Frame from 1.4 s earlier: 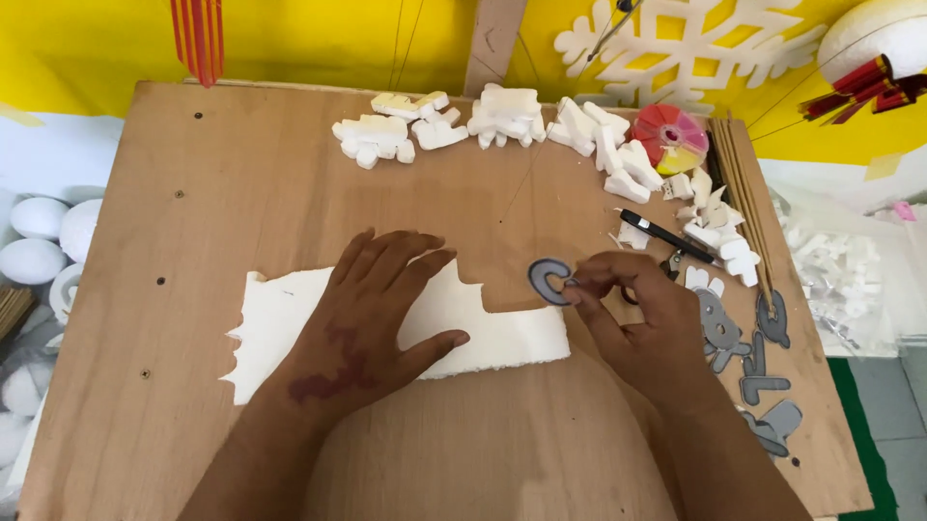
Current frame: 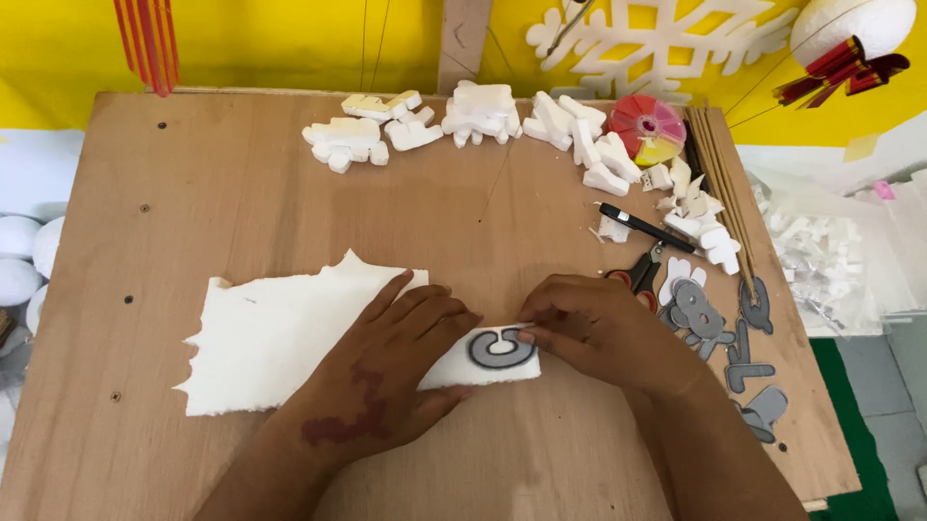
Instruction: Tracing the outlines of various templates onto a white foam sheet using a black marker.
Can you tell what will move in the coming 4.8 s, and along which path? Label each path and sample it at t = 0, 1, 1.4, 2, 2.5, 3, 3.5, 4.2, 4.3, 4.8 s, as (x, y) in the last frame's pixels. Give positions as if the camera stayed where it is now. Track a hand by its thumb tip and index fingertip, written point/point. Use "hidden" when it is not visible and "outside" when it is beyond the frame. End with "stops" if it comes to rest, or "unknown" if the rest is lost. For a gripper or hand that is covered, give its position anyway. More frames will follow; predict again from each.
gray letter C template: (500, 349) (511, 349) (512, 350) (511, 349) (520, 347) (500, 344) stops
black marker pen: (646, 227) (639, 217) (635, 221) (664, 275) (673, 260) (608, 306) (583, 310) stops
left hand: (473, 390)/(479, 327) (493, 398)/(501, 367) (488, 390)/(502, 353) (481, 359)/(491, 348) (505, 400)/(524, 352) (539, 456)/(524, 370) stops
right hand: (519, 337)/(518, 327) (653, 232)/(636, 205) (639, 238)/(642, 213) (740, 240)/(660, 275) (713, 208)/(650, 223) (625, 318)/(565, 281) (536, 328)/(534, 289) (531, 336)/(532, 299) stops

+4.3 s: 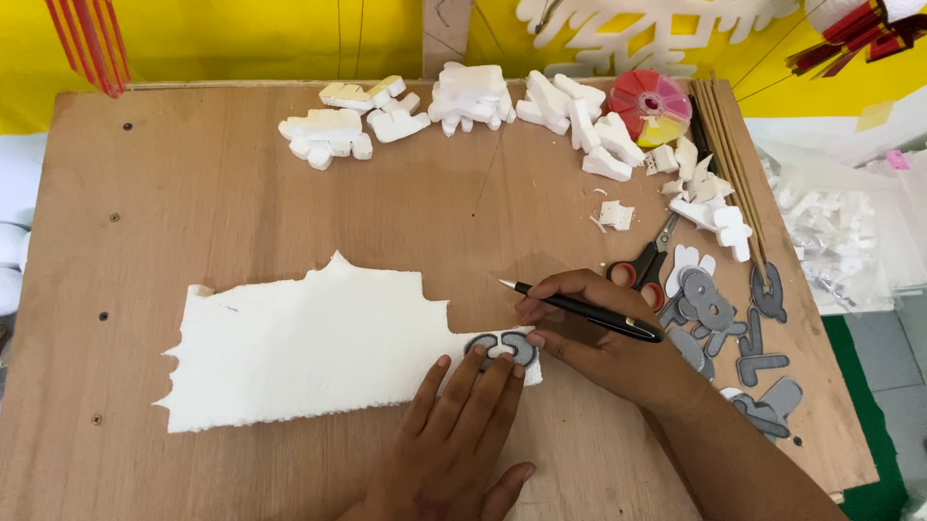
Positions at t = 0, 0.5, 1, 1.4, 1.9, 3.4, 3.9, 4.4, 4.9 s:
black marker pen: (582, 310) (584, 310) (607, 294) (608, 294) (604, 295) (618, 295) (599, 303) (590, 300) (590, 299)
right hand: (531, 337)/(530, 298) (532, 337)/(530, 298) (565, 302)/(556, 278) (567, 301)/(558, 277) (563, 303)/(554, 280) (558, 314)/(565, 296) (535, 324)/(526, 313) (525, 325)/(519, 319) (524, 321)/(524, 321)

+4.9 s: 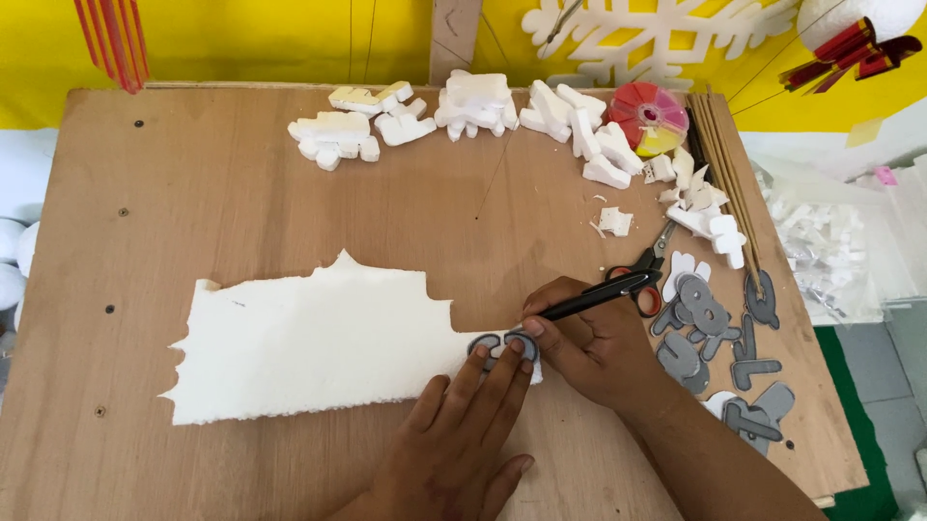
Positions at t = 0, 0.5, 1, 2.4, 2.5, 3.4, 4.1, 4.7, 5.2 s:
black marker pen: (591, 298) (592, 298) (592, 303) (602, 302) (602, 304) (608, 303) (708, 305) (629, 387) (619, 396)
left hand: (531, 459)/(528, 362) (531, 456)/(529, 361) (530, 455)/(529, 361) (528, 452)/(528, 359) (528, 452)/(529, 358) (527, 452)/(531, 360) (513, 432)/(529, 356) (494, 414)/(530, 367) (495, 412)/(530, 367)
right hand: (527, 319)/(526, 319) (530, 319)/(527, 320) (531, 324)/(527, 317) (543, 320)/(552, 346) (541, 320)/(537, 319) (547, 321)/(544, 325) (626, 323)/(614, 328) (557, 390)/(554, 380) (548, 395)/(546, 385)

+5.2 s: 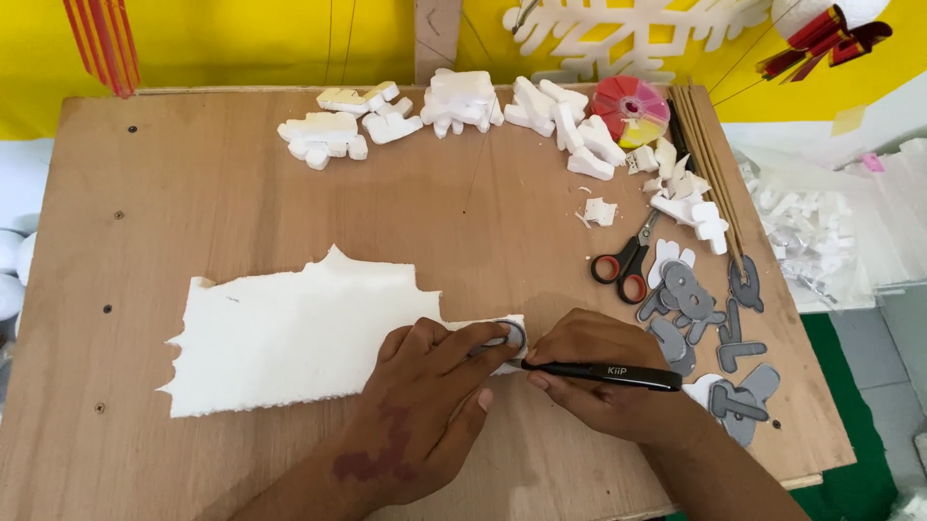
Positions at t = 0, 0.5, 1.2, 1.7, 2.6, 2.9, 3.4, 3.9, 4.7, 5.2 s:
black marker pen: (600, 373) (604, 369) (610, 358) (614, 348) (585, 376) (577, 379) (576, 379) (579, 379) (575, 374) (558, 376)
left hand: (480, 392)/(515, 349) (481, 395)/(511, 348) (481, 397)/(514, 349) (481, 401)/(514, 350) (487, 407)/(518, 344) (477, 402)/(513, 349) (479, 334)/(485, 344) (480, 338)/(493, 351) stops
right hand: (532, 375)/(530, 365) (536, 373)/(532, 361) (540, 364)/(538, 358) (546, 355)/(547, 350) (533, 347)/(520, 335) (538, 350)/(518, 339) (537, 351)/(516, 340) (537, 346)/(517, 337) (509, 373)/(502, 359) (496, 373)/(494, 364)

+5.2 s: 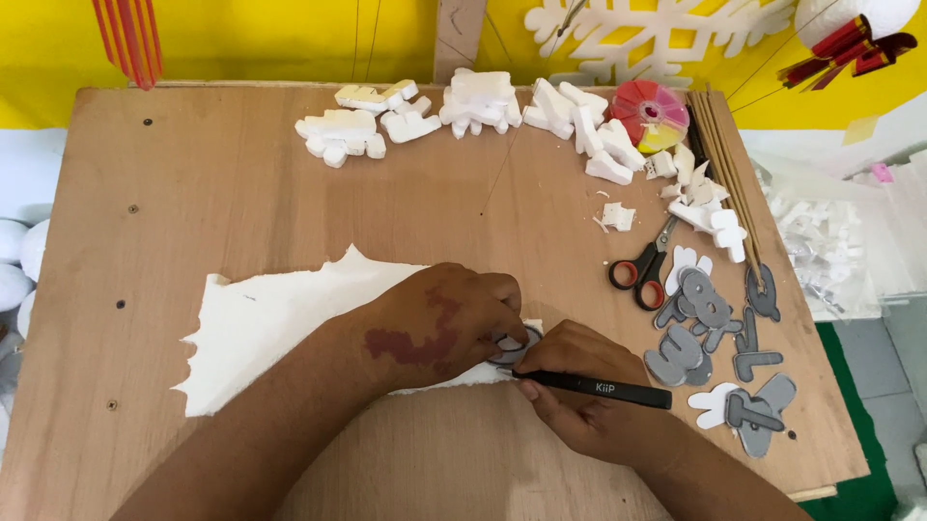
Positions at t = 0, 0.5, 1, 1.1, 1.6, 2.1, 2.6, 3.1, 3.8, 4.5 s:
gray letter C template: (514, 347) (516, 348) (518, 347) (517, 346) (511, 285) (511, 276) stops
black marker pen: (587, 385) (618, 377) (584, 362) (577, 360) (561, 306) (581, 288) (582, 315) (588, 284) (575, 298) (586, 294)
white foam sheet: (349, 337) (349, 337) (349, 337) (351, 337) (355, 280) stops
left hand: (505, 341)/(514, 356) (500, 338)/(522, 346) (500, 346)/(520, 344) (505, 345)/(517, 347) (496, 287)/(504, 286) (497, 279)/(512, 271) stops
right hand: (523, 380)/(520, 370) (558, 383)/(580, 332) (526, 396)/(554, 318) (523, 385)/(549, 320) (518, 324)/(532, 263) (532, 323)/(552, 238) (545, 289)/(539, 276) (531, 289)/(525, 281) (511, 298)/(509, 291) (526, 293)/(522, 286)

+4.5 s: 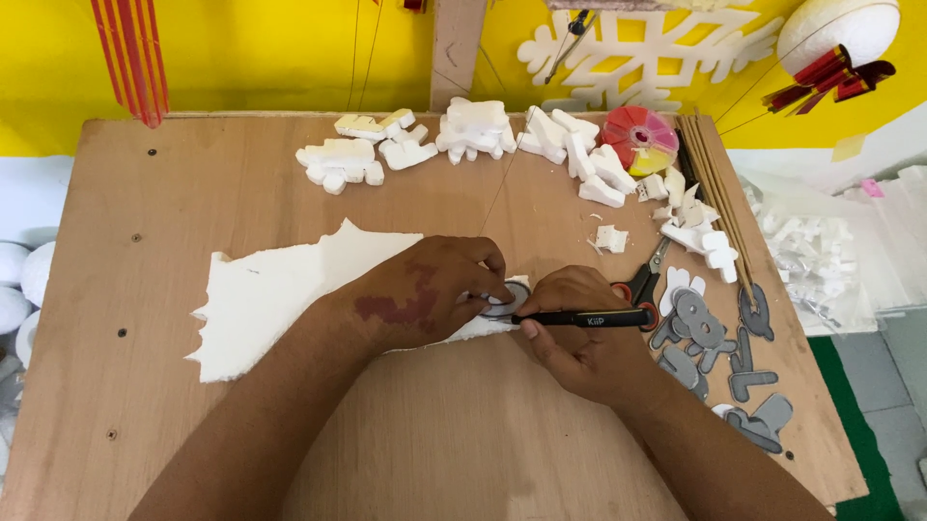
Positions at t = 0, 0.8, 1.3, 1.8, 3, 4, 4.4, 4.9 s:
black marker pen: (579, 318) (590, 316) (591, 317) (607, 310) (553, 336) (544, 332) (547, 333) (555, 332)
right hand: (521, 318)/(517, 311) (531, 315)/(530, 312) (529, 316)/(530, 312) (551, 307)/(542, 309) (498, 330)/(492, 318) (493, 324)/(489, 315) (495, 326)/(490, 314) (501, 327)/(497, 318)

